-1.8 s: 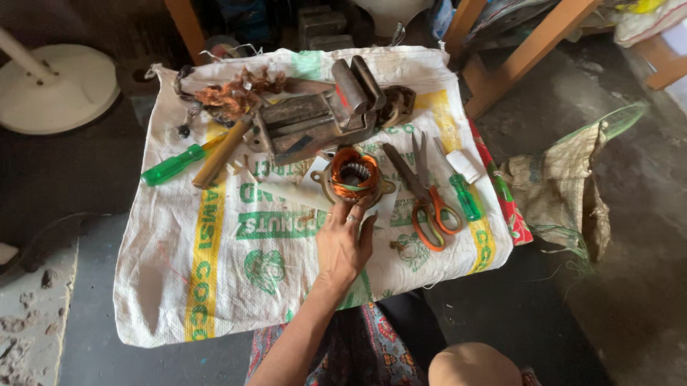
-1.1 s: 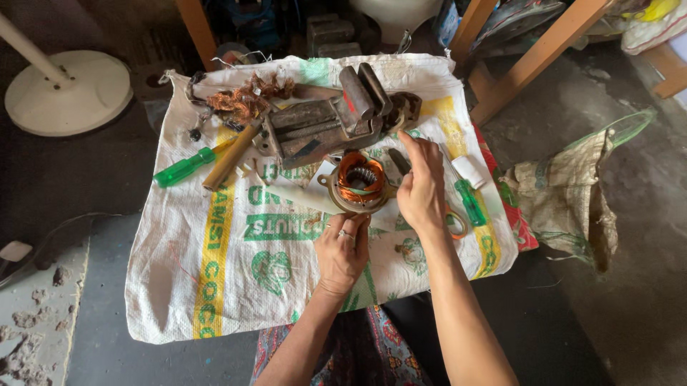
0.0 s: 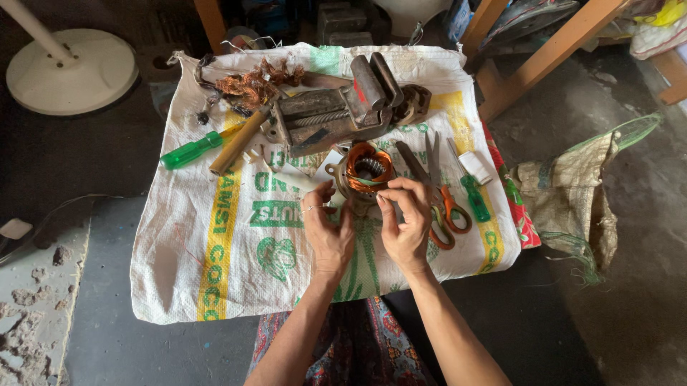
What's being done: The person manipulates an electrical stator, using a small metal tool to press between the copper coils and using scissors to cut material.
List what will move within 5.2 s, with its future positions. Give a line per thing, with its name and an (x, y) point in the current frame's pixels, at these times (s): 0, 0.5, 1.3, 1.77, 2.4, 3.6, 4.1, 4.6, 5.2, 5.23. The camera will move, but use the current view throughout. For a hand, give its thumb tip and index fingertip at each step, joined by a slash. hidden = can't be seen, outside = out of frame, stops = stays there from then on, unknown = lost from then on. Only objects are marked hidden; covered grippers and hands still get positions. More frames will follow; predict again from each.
left hand: (348, 198)/(330, 183) (356, 205)/(337, 184) (358, 203)/(338, 185) (357, 204)/(337, 185) (364, 209)/(361, 202) (368, 195)/(376, 209) (371, 197)/(377, 204) (366, 199)/(373, 212) (382, 203)/(385, 200) (382, 202)/(387, 202)
right hand: (379, 197)/(382, 195) (365, 201)/(378, 189) (369, 199)/(377, 200) (366, 197)/(377, 190) (373, 200)/(370, 198) (380, 198)/(377, 197) (379, 197)/(377, 194) (380, 191)/(379, 193) (369, 193)/(371, 192) (369, 194)/(372, 193)

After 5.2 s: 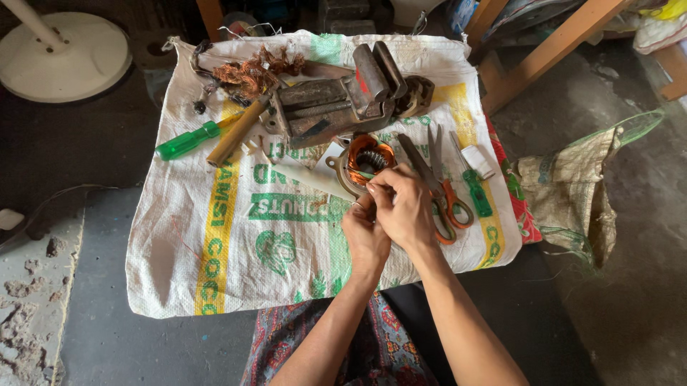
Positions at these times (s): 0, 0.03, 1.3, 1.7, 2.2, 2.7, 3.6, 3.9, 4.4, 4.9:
left hand: (385, 197)/(389, 195) (386, 197)/(391, 197) (371, 195)/(375, 197) (355, 201)/(356, 194) (363, 190)/(368, 197) (369, 205)/(372, 201) (372, 188)/(368, 190) (362, 191)/(363, 197) stops
right hand: (372, 187)/(375, 186) (373, 188)/(376, 187) (367, 193)/(367, 190) (395, 184)/(394, 183) (374, 196)/(372, 193) (370, 186)/(374, 188) (381, 194)/(378, 195) (379, 185)/(379, 185) (383, 184)/(384, 186) (379, 200)/(377, 198)

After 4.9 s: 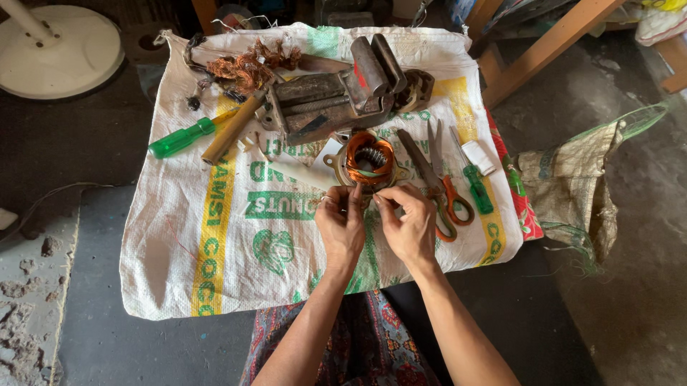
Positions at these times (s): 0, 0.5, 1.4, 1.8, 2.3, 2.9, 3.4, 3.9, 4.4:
left hand: (357, 188)/(359, 194) (346, 194)/(343, 177) (363, 170)/(354, 157) (362, 169)/(353, 156) (364, 173)/(355, 156) (364, 173)/(355, 156) (364, 171)/(354, 154) (351, 168)/(339, 149) (364, 190)/(368, 194)
right hand: (378, 198)/(377, 196) (376, 196)/(377, 177) (373, 190)/(374, 183) (370, 193)/(372, 186) (365, 194)/(372, 179) (376, 180)/(379, 181) (364, 187)/(367, 189) (367, 196)/(370, 193) (379, 208)/(372, 200)

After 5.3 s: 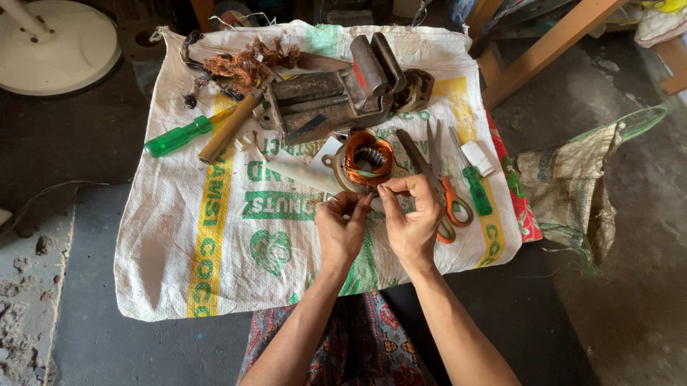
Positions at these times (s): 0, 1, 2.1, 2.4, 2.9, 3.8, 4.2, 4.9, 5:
left hand: (368, 199)/(367, 200) (371, 188)/(368, 199) (378, 215)/(384, 209) (353, 192)/(362, 201) (369, 195)/(367, 191) (361, 190)/(364, 198) (361, 195)/(360, 191) (382, 219)/(388, 210) (372, 221)/(378, 206)
right hand: (383, 187)/(393, 189) (378, 198)/(372, 194) (367, 197)/(372, 194) (383, 195)/(380, 189) (376, 185)/(374, 185) (384, 196)/(379, 196) (378, 184)/(379, 187) (374, 195)/(376, 194) (376, 193)/(379, 190)

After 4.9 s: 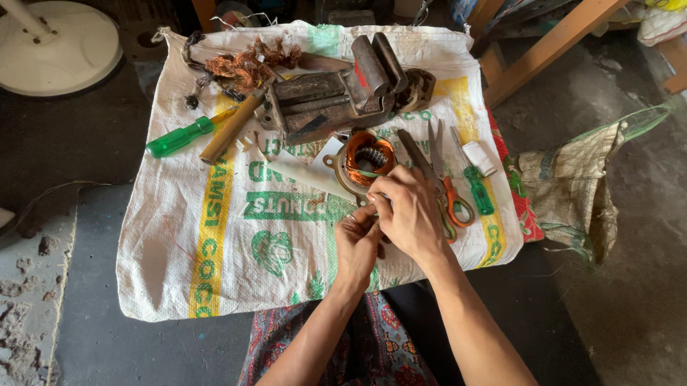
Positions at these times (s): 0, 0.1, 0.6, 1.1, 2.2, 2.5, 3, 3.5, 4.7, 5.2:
left hand: (383, 219)/(389, 210) (373, 221)/(379, 206) (366, 189)/(368, 193) (370, 197)/(370, 200) (363, 194)/(363, 189) (375, 205)/(379, 205) (351, 191)/(357, 198) (367, 193)/(366, 194) (363, 189)/(365, 191) (368, 205)/(369, 198)
right hand: (375, 195)/(377, 194) (377, 193)/(380, 190) (378, 191)/(378, 191) (366, 191)/(366, 191) (376, 182)/(376, 185) (365, 186)/(367, 187) (389, 185)/(388, 185) (381, 187)/(381, 186) (376, 192)/(376, 193) (370, 185)/(370, 187)

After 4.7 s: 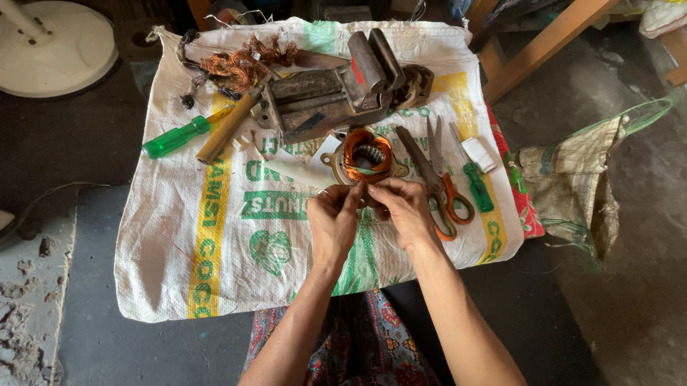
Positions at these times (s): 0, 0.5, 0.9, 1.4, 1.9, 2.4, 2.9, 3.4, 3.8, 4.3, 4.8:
left hand: (359, 186)/(361, 189) (364, 203)/(366, 195) (377, 213)/(382, 208) (355, 172)/(363, 188) (360, 188)/(362, 190) (359, 188)/(362, 192) (349, 186)/(352, 190) (363, 197)/(368, 192) (366, 193)/(372, 198) (365, 190)/(370, 199) (348, 181)/(353, 174)
right hand: (372, 189)/(372, 190) (365, 182)/(366, 185) (368, 192)/(368, 190) (376, 184)/(370, 187) (368, 193)/(367, 195) (367, 185)/(369, 187) (371, 185)/(372, 186) (361, 177)/(363, 181) (365, 183)/(361, 181) (376, 187)/(366, 177) (382, 181)/(379, 175)

